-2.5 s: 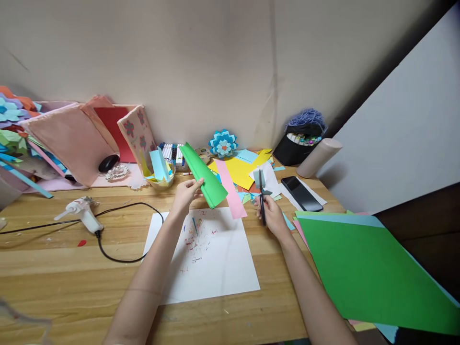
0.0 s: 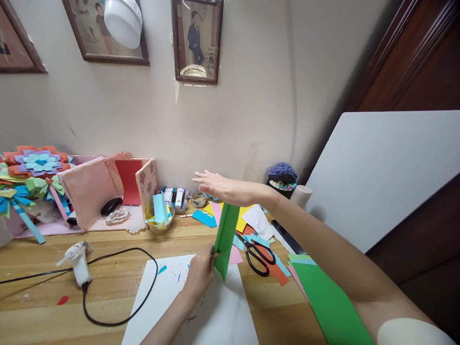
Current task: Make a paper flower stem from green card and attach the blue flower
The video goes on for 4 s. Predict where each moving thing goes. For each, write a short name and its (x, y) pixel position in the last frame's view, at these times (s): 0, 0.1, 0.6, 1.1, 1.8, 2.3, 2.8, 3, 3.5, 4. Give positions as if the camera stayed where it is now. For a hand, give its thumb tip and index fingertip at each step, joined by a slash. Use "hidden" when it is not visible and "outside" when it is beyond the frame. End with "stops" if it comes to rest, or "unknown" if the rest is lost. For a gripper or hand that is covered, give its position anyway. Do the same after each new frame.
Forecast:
partly rolled green card strip: (226, 238) (226, 237) (225, 234) (225, 234) (225, 234) (224, 233) (217, 235) (200, 252) (195, 258) (198, 263)
left hand: (215, 254)/(219, 255) (214, 254)/(219, 254) (213, 253)/(217, 254) (213, 254)/(217, 254) (214, 254)/(218, 254) (212, 254)/(218, 251) (197, 256)/(200, 260) (185, 265)/(184, 274) (176, 274)/(178, 280) (174, 279)/(178, 283)
right hand: (204, 187)/(190, 182) (203, 183)/(189, 181) (210, 173)/(192, 175) (215, 169)/(195, 177) (225, 193)/(227, 194) (221, 188)/(229, 192) (241, 175)/(243, 181) (248, 183)/(247, 188) (224, 205)/(220, 203) (228, 210)/(228, 213)

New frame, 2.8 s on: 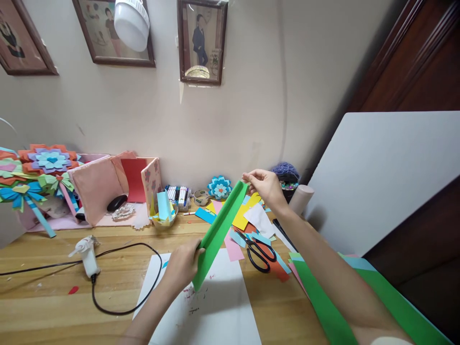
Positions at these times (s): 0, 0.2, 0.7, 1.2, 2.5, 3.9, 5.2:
partly rolled green card strip: (220, 231) (202, 248) (198, 253) (201, 257) (197, 262) (203, 263) (203, 263)
left hand: (200, 250)/(203, 255) (189, 259)/(188, 267) (180, 267)/(182, 273) (179, 272)/(182, 276) (194, 269)/(192, 277) (239, 254)/(241, 257) (219, 239)/(220, 236)
right hand: (243, 173)/(245, 179) (250, 181)/(249, 187) (226, 202)/(223, 201) (230, 207)/(230, 210) (241, 232)/(239, 225) (258, 238)/(237, 228) (260, 236)/(241, 226)

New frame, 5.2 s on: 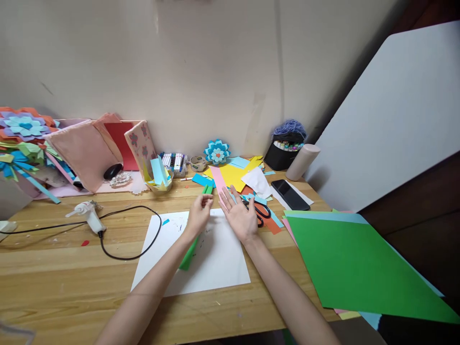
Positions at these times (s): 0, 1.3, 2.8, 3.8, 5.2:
partly rolled green card strip: (194, 240) (203, 221) (146, 197) (151, 197) (151, 199)
black-handled scissors: (257, 209) (257, 209) (191, 259) (186, 257) (175, 257)
left hand: (211, 200)/(213, 197) (199, 231)/(197, 240) (154, 211)/(160, 208) (159, 212)/(164, 209) (158, 213)/(161, 211)
right hand: (253, 194)/(233, 185) (207, 221)/(206, 222) (189, 257)/(193, 266) (178, 258)/(193, 261) (172, 250)/(181, 260)

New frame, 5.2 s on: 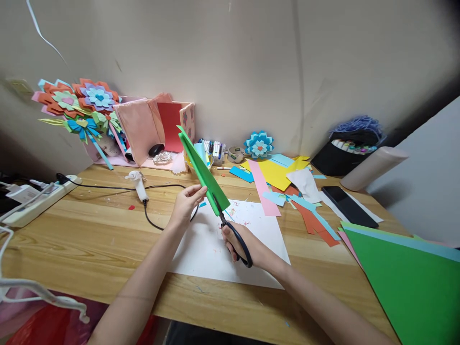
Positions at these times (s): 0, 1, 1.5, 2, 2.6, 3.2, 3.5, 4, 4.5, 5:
partly rolled green card strip: (204, 172) (207, 178) (206, 178) (210, 181) (205, 154) (205, 123) (223, 120) (213, 115) (228, 134) (228, 144)
black-handled scissors: (231, 235) (235, 231) (233, 230) (241, 232) (232, 214) (257, 209) (256, 199) (250, 200) (249, 198) (248, 197)
left hand: (208, 189)/(208, 188) (211, 193)/(211, 192) (211, 193)/(213, 191) (216, 195)/(215, 194) (206, 169)/(207, 167) (214, 151)/(214, 150) (220, 153)/(218, 151) (216, 152)/(213, 150) (231, 158)/(226, 157) (233, 161)/(225, 162)
right hand: (223, 228)/(226, 242) (223, 224)/(230, 237) (224, 221)/(227, 237) (238, 226)/(236, 243) (234, 209)/(223, 224) (273, 201)/(236, 223) (253, 184)/(238, 207) (249, 187)/(231, 205) (244, 185)/(233, 204) (243, 183)/(233, 205)

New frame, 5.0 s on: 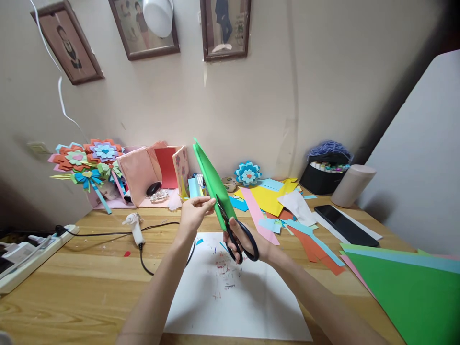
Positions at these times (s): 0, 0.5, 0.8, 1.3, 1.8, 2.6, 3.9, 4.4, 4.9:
partly rolled green card strip: (214, 184) (213, 184) (214, 185) (205, 184) (216, 211) (234, 214) (186, 174) (198, 177) (197, 177)
black-handled scissors: (235, 233) (232, 232) (233, 234) (234, 238) (298, 184) (278, 218) (236, 252) (234, 245) (232, 244)
left hand: (219, 199)/(214, 200) (219, 200)/(215, 201) (220, 203)/(218, 205) (209, 197)/(208, 201) (203, 215)/(202, 217) (199, 191)/(185, 174) (196, 194)/(197, 199) (208, 197)/(208, 205) (208, 197)/(208, 205)
right hand: (230, 219)/(225, 241) (223, 224)/(228, 239) (224, 222)/(228, 242) (233, 218)/(228, 248) (277, 187)/(284, 190) (265, 225)/(268, 219) (227, 241)/(229, 262) (226, 234)/(224, 256) (223, 233)/(225, 254)

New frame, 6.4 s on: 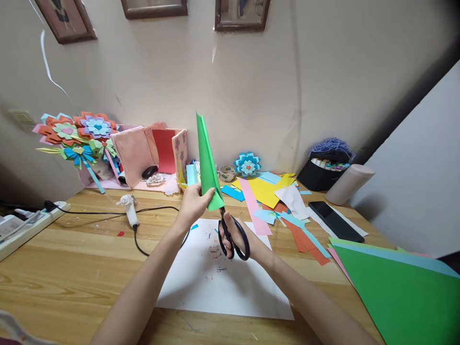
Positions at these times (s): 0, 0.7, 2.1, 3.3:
partly rolled green card strip: (208, 164) (211, 164) (210, 158) (228, 159)
black-handled scissors: (229, 227) (232, 226) (232, 221) (235, 218)
left hand: (218, 188)/(214, 193) (222, 189)/(219, 195) (218, 186)/(212, 200) (228, 193)/(220, 206)
right hand: (225, 210)/(223, 234) (224, 210)/(226, 230) (228, 210)/(227, 230) (237, 202)/(227, 225)

